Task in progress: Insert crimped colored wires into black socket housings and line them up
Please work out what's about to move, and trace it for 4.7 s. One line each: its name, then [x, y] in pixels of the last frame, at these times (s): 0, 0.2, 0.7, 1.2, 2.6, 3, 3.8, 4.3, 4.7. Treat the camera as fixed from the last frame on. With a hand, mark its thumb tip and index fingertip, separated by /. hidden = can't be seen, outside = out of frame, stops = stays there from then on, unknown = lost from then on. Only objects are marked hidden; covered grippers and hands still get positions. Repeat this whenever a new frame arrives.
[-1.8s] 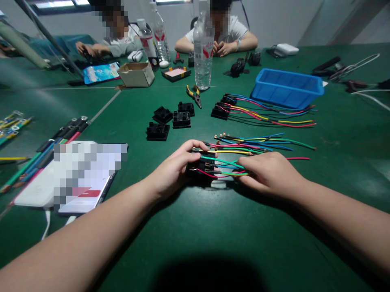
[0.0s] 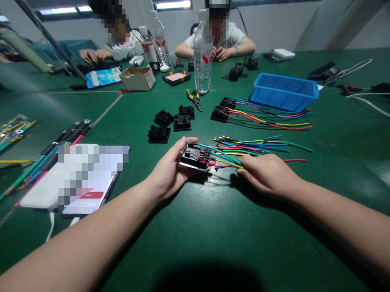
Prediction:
black socket housing with colored wires: [195, 158] [202, 150] [213, 128] [216, 119] stops
bunch of crimped colored wires: [253, 148] [253, 148] [253, 148] [253, 148] [235, 157] [240, 159] [267, 162] [278, 161] [275, 161]
left hand: [190, 138]/[197, 140] [186, 135]/[199, 133] [192, 140]/[199, 144] [197, 145]/[202, 150] [182, 137]/[190, 130] [188, 136]/[194, 129] [227, 133]/[229, 127] [238, 128]/[246, 119] [199, 147]/[200, 133]
right hand: [238, 170]/[242, 174] [245, 158]/[250, 165] [243, 129]/[247, 130] [245, 123]/[248, 124] [235, 162]/[224, 152] [231, 167]/[233, 141] [228, 173]/[237, 142] [229, 174]/[233, 141] [233, 176]/[244, 148]

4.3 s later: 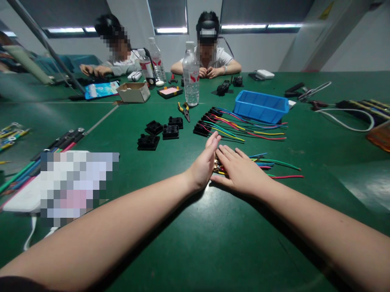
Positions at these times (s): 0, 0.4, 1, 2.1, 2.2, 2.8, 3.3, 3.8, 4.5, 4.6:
bunch of crimped colored wires: [247, 166] [246, 167] [239, 161] [234, 159] stops
empty black socket housing: [148, 142] [148, 142] [148, 142] [148, 142] [148, 142] [148, 142] [148, 142] [151, 146] [157, 150] [160, 152]
left hand: [214, 138]/[222, 131] [182, 155]/[183, 143] [175, 158]/[178, 152] [171, 156]/[173, 150] [170, 158]/[171, 150] [170, 161]/[166, 146] [170, 159]/[165, 146] [169, 160]/[166, 146] [167, 157]/[167, 145] [164, 157]/[169, 146]
right hand: [209, 179]/[214, 150] [212, 182]/[224, 156] [223, 172]/[214, 154] [221, 168]/[213, 153] stops

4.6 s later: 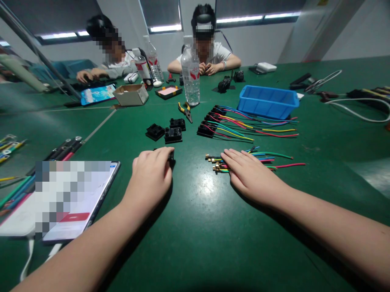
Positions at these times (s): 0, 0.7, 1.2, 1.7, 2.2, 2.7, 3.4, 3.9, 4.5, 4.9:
empty black socket housing: [163, 157] [171, 162] [176, 166] [178, 170] [185, 175] [187, 175] [188, 176] [194, 185] [204, 196] [207, 198]
left hand: [169, 164]/[173, 151] [171, 163]/[178, 154] [175, 168]/[179, 154] [172, 173]/[181, 158] [176, 179]/[186, 163] [175, 179]/[184, 162] [180, 180]/[187, 163] [186, 191]/[198, 174] [195, 202]/[206, 184] [195, 205]/[206, 189]

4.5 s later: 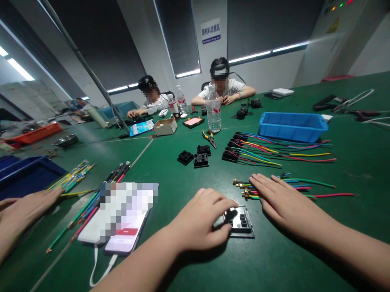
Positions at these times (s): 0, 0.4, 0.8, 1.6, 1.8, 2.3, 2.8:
bunch of crimped colored wires: [277, 188] [277, 188] [277, 188] [266, 194] stops
empty black socket housing: [237, 222] [240, 224] [247, 228] [252, 230] stops
left hand: [230, 228]/[238, 209] [230, 230]/[240, 214] [239, 232]/[244, 217] [242, 232]/[245, 217] [232, 212]/[231, 202] [232, 213]/[225, 187] [234, 213]/[226, 186]
right hand: [262, 198]/[249, 180] [262, 198]/[251, 179] [262, 197]/[251, 179] [257, 204]/[243, 188] [259, 206]/[245, 186] [263, 204]/[247, 185] [262, 204]/[245, 186]

